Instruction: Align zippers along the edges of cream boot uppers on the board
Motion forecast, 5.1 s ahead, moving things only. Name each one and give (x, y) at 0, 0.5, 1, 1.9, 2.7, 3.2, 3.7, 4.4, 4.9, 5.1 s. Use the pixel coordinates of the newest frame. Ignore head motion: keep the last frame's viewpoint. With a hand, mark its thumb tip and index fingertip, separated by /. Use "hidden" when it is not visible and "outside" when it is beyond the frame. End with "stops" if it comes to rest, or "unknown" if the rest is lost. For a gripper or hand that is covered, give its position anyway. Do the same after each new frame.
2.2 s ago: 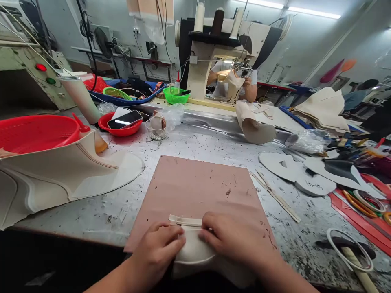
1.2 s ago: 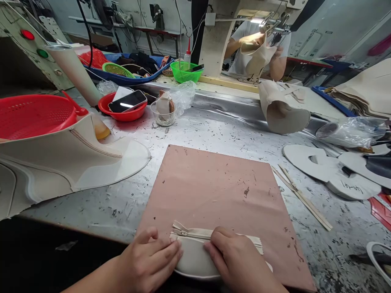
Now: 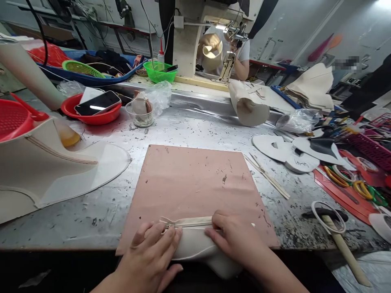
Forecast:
cream boot upper: (200, 247) (205, 244) (219, 245) (202, 238) (193, 229) (229, 244) (235, 251) outside hidden hidden
cream zipper: (200, 221) (200, 220) (198, 220) (196, 218) (193, 216) (184, 220) (190, 223) hidden hidden hidden
left hand: (184, 261)/(183, 231) (193, 268)/(189, 230) (202, 272)/(210, 240) (224, 272)/(223, 243) (245, 257)/(238, 230) (231, 219)/(232, 217) (234, 217)/(240, 223) outside outside unknown
right hand: (209, 227)/(215, 235) (207, 222)/(213, 229) (232, 220)/(234, 227) (243, 221)/(246, 226) (240, 214)/(244, 211) (245, 219)/(247, 218) (249, 215)/(244, 220) unknown

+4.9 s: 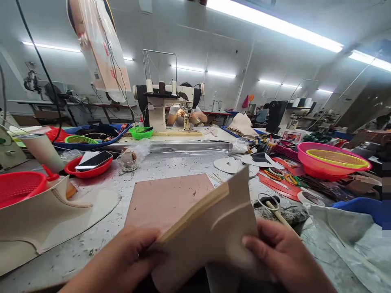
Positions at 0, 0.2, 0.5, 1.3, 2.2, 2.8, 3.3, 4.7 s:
cream boot upper: (211, 232) (199, 200) (183, 175) (181, 197) (178, 206) (184, 203) (185, 202) (190, 204)
cream zipper: hidden hidden hidden (184, 212) (167, 224) (169, 227) (169, 229) (176, 225)
left hand: (162, 249)/(160, 261) (160, 181)/(153, 193) unknown
right hand: (234, 232)/(230, 237) (212, 167)/(218, 176) (200, 175)/(198, 184) (162, 234)/(160, 237) (172, 207)/(176, 212) (166, 214)/(173, 216) (166, 220)/(171, 225) (181, 217)/(183, 216)

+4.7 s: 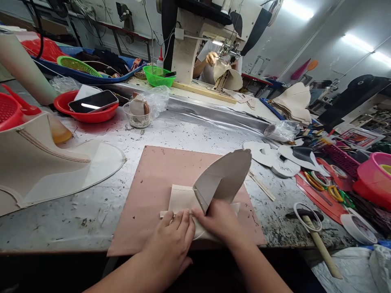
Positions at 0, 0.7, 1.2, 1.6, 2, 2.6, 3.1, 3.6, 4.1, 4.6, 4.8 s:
cream boot upper: (211, 194) (207, 203) (204, 199) (208, 202) (207, 205) (206, 203) (208, 202) (209, 202) (209, 201) (209, 199) (210, 197)
cream zipper: (188, 214) (199, 213) (177, 212) (202, 214) (202, 215) (204, 213) (206, 210) (202, 209) (202, 208) (196, 205) (196, 205)
left hand: (193, 261)/(195, 220) (197, 256)/(199, 221) (206, 250)/(210, 217) (190, 235)/(204, 221) (192, 234)/(205, 220) (208, 243)/(208, 222) (210, 241)/(211, 221) (216, 254)/(215, 225) (218, 255)/(218, 223) (226, 261)/(228, 223) (227, 259)/(229, 223)
right hand: (197, 208)/(198, 205) (212, 204)/(208, 200) (210, 209)/(208, 202) (213, 210)/(208, 200) (216, 208)/(211, 204) unknown

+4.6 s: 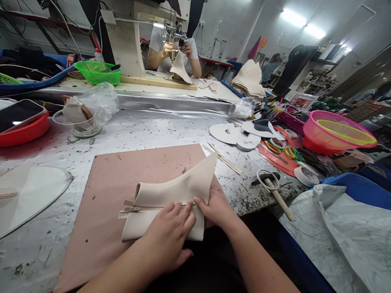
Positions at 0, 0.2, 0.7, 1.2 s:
left hand: (194, 253)/(194, 214) (195, 250)/(195, 214) (197, 248)/(197, 212) (194, 244)/(196, 216)
right hand: (196, 198)/(193, 186) (201, 199)/(196, 186) (205, 194)/(203, 190) (203, 194)/(206, 181)

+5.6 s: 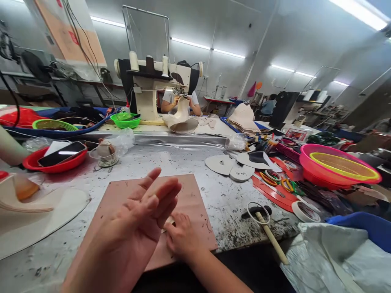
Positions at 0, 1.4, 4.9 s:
cream boot upper: (34, 218) (34, 218) outside
cream zipper: (167, 225) (151, 233) (152, 236)
right hand: (167, 234)/(162, 227) (168, 242)/(161, 234) (141, 283)/outside

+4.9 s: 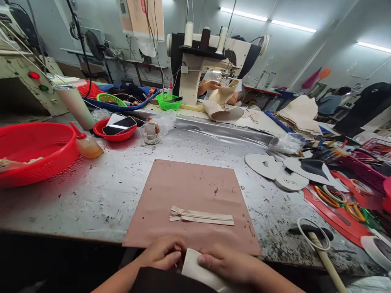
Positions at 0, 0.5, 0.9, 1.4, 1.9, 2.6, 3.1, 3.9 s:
cream boot upper: (200, 271) (194, 237) (190, 240) (192, 243) (195, 245) (204, 242) (208, 241) (219, 242)
cream zipper: (202, 216) (196, 212) (195, 220) (195, 222) (197, 222) (203, 219) stops
left hand: (185, 257)/(189, 261) (177, 230)/(182, 231) unknown
right hand: (197, 256)/(199, 272) (201, 226)/(201, 230) (199, 229)/(204, 240) (202, 230)/(204, 241) (206, 230)/(212, 240) (211, 226)/(218, 236) (210, 224)/(216, 232) (227, 223)/(230, 228)

